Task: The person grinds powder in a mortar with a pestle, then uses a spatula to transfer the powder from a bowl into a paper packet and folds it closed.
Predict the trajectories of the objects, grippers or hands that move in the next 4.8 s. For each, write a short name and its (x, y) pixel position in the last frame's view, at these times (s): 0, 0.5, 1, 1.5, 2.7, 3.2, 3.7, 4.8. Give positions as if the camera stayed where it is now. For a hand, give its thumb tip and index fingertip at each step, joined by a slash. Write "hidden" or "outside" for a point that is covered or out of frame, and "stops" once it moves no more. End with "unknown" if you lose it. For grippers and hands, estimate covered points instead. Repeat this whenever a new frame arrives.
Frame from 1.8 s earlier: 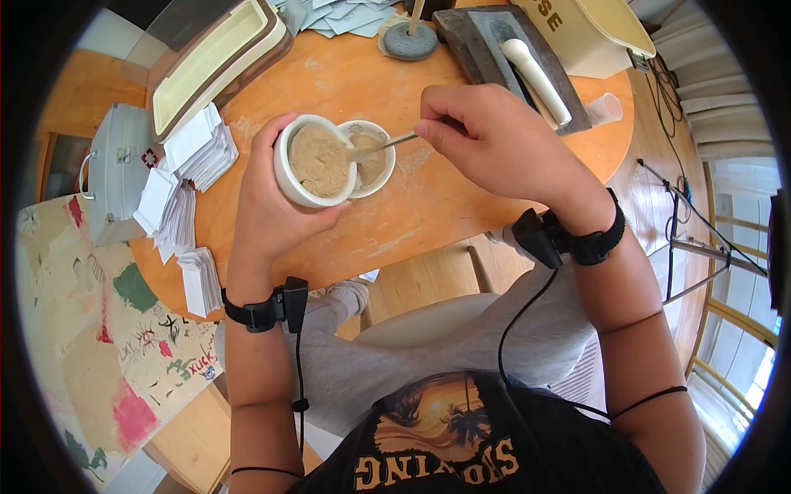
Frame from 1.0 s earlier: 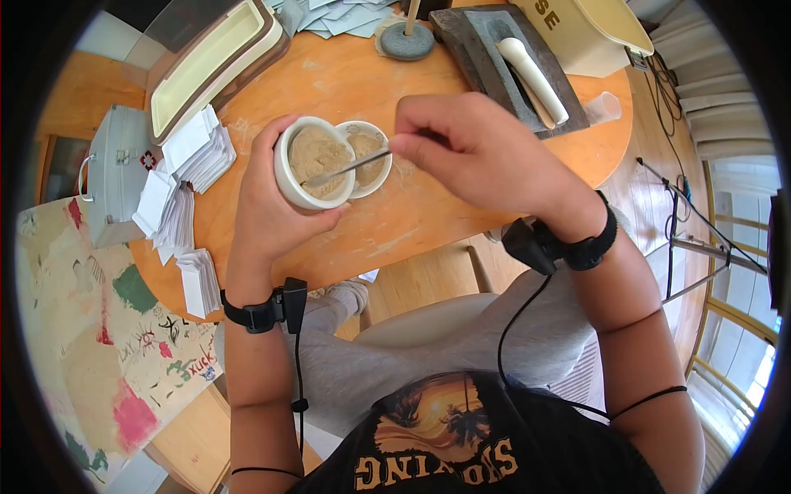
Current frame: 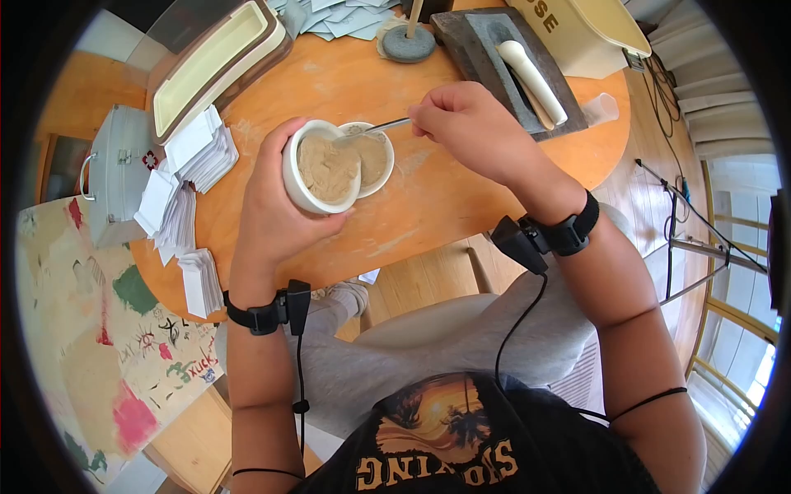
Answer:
thin metal spatula: (378, 127) (381, 120) (367, 118) (377, 122) (361, 159) (357, 168) (351, 166) (369, 164)
right hand: (413, 110)/(417, 135) (414, 106)/(422, 131) (402, 104)/(411, 130) (401, 109)/(418, 135) (389, 136)/(405, 144) (383, 151)/(397, 151) (378, 148)/(396, 150) (394, 150)/(411, 151)

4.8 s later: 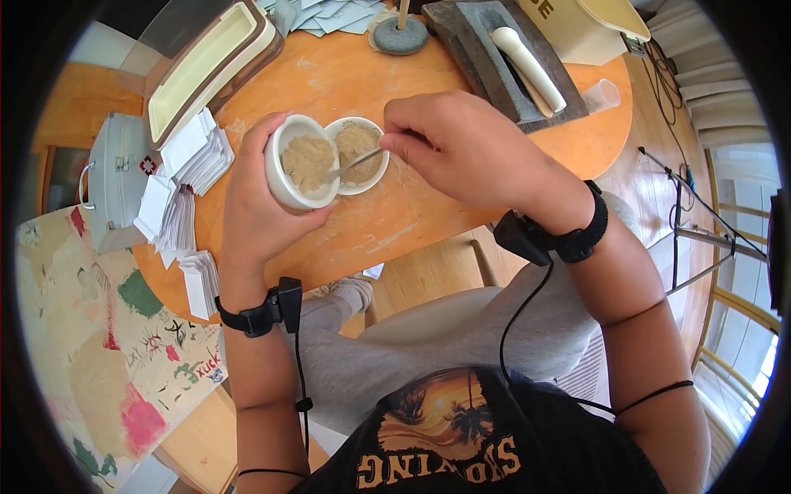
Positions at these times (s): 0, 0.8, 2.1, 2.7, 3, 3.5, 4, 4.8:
thin metal spatula: (361, 159) (340, 167) (356, 141) (359, 121) (352, 130) (340, 146) (359, 138) (359, 138)
right hand: (385, 144)/(403, 144) (366, 147)/(383, 151) (381, 126)/(401, 139) (388, 107)/(408, 123) (382, 115)/(404, 130) (370, 131)/(392, 145) (383, 127)/(402, 135) (384, 124)/(405, 135)

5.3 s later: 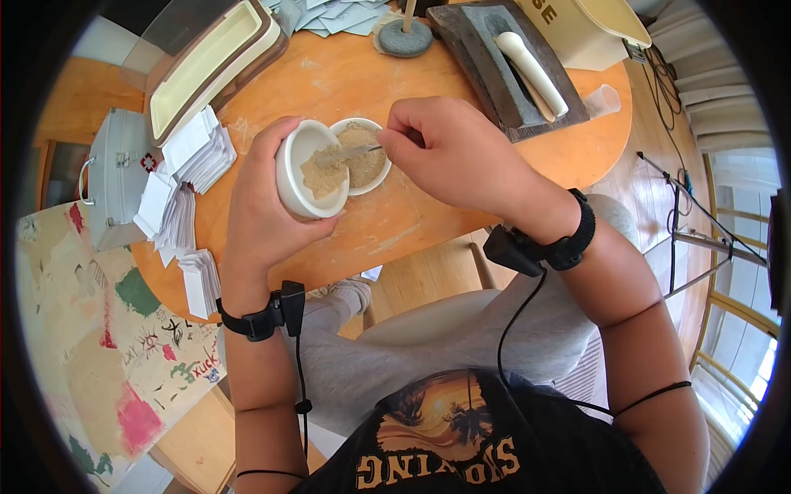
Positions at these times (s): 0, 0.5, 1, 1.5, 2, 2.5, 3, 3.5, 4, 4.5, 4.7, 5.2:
thin metal spatula: (358, 149) (364, 141) (348, 153) (367, 146) (347, 168) (361, 158) (370, 156) (365, 160) (364, 173) (366, 150) (342, 173) (363, 143)
right hand: (386, 134)/(405, 148) (388, 129)/(408, 142) (380, 141)/(401, 148) (392, 137)/(410, 146) (378, 154)/(395, 162) (388, 153)/(404, 160) (393, 149)/(411, 154) (393, 150)/(415, 149) (394, 150)/(414, 152) (391, 145)/(411, 145) (377, 158)/(394, 159) (388, 133)/(411, 141)

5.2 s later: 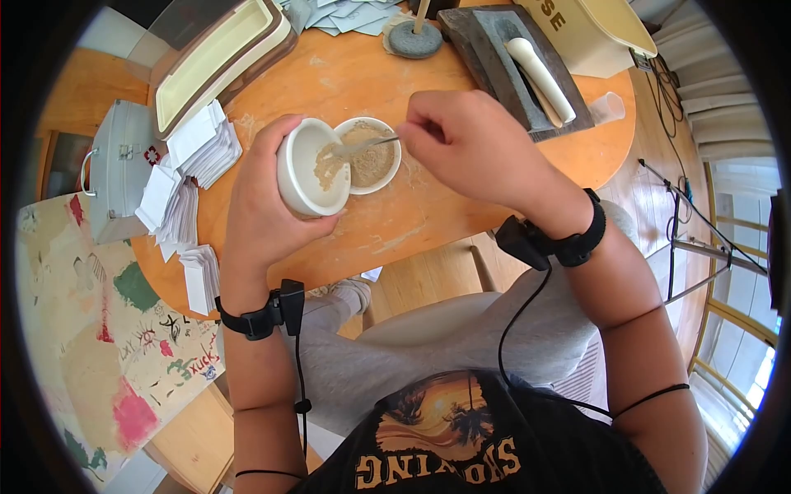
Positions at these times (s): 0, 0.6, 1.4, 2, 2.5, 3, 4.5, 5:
white ceramic mortar: (314, 168) (316, 168) (307, 164) (300, 161) (287, 158) (302, 161) (315, 155) (306, 155)
thin metal spatula: (373, 142) (375, 135) (369, 139) (364, 141) (364, 122) (358, 152) (384, 132) (379, 128)
right hand: (399, 133)/(421, 142) (403, 120)/(425, 139) (391, 130)/(419, 149) (392, 134)/(415, 145) (397, 113)/(415, 132) (389, 140)/(410, 154) (418, 119)/(428, 127) (406, 120)/(424, 124)

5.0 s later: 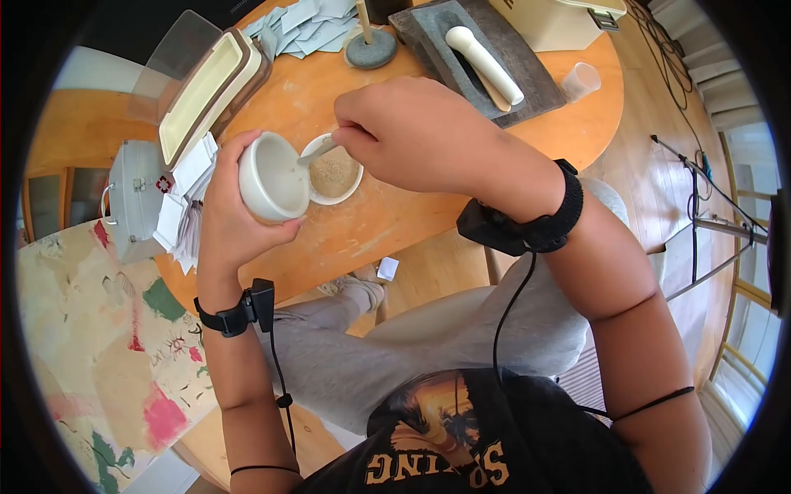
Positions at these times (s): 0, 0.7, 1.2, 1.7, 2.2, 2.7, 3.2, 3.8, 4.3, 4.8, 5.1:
white ceramic mortar: (274, 178) (275, 178) (276, 175) (276, 177) (279, 172) (278, 173) (277, 174) (273, 177) (273, 178) (239, 154) (242, 126)
thin metal spatula: (321, 148) (314, 151) (313, 154) (314, 152) (318, 150) (325, 151) (332, 144) (310, 161) (308, 145) (324, 145) (318, 136)
right hand: (342, 137)/(365, 136) (335, 131)/(359, 134) (341, 131)/(360, 137) (343, 127)/(362, 141) (348, 124)/(370, 138) (350, 124)/(373, 140) (349, 127)/(369, 131) (332, 141)/(353, 144) (326, 129)/(357, 134) (344, 132)/(361, 136) (341, 123)/(358, 129)

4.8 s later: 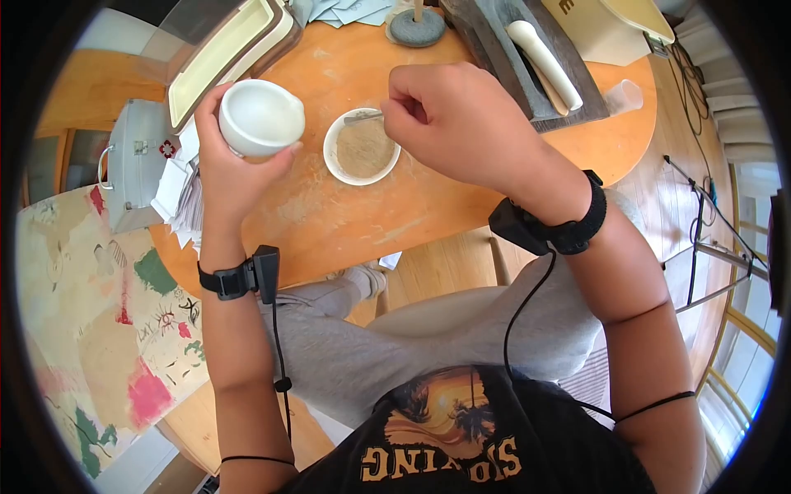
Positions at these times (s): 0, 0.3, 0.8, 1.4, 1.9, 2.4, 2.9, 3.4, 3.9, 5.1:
white ceramic mortar: (262, 117) (266, 89) (289, 73) (272, 76) stops
thin metal spatula: (368, 117) (365, 106) (371, 107) (368, 98) (347, 111) (378, 127) (388, 129) (389, 133) (384, 147) (376, 162)
small white bowl: (362, 147) (362, 147) (362, 147) (362, 147) (362, 147) (362, 147) (363, 145) (362, 153) (353, 171) (343, 184)
left hand: (296, 148)/(240, 84) (297, 99)/(234, 69) (316, 87)/(256, 52) (284, 131)/(271, 111) (293, 147)/(289, 127) (359, 187)/(320, 124) (373, 188)/(332, 118) (366, 189)/(331, 128) (360, 209)/(329, 140) (344, 226)/(325, 150)
right hand: (395, 106)/(410, 114) (394, 95)/(409, 105) (399, 102)/(417, 102) (392, 94)/(417, 95) (385, 101)/(407, 102) (414, 122)/(420, 117) (432, 132)/(424, 126) (430, 132)/(426, 127) (424, 143)/(417, 139) (407, 148)/(409, 144)

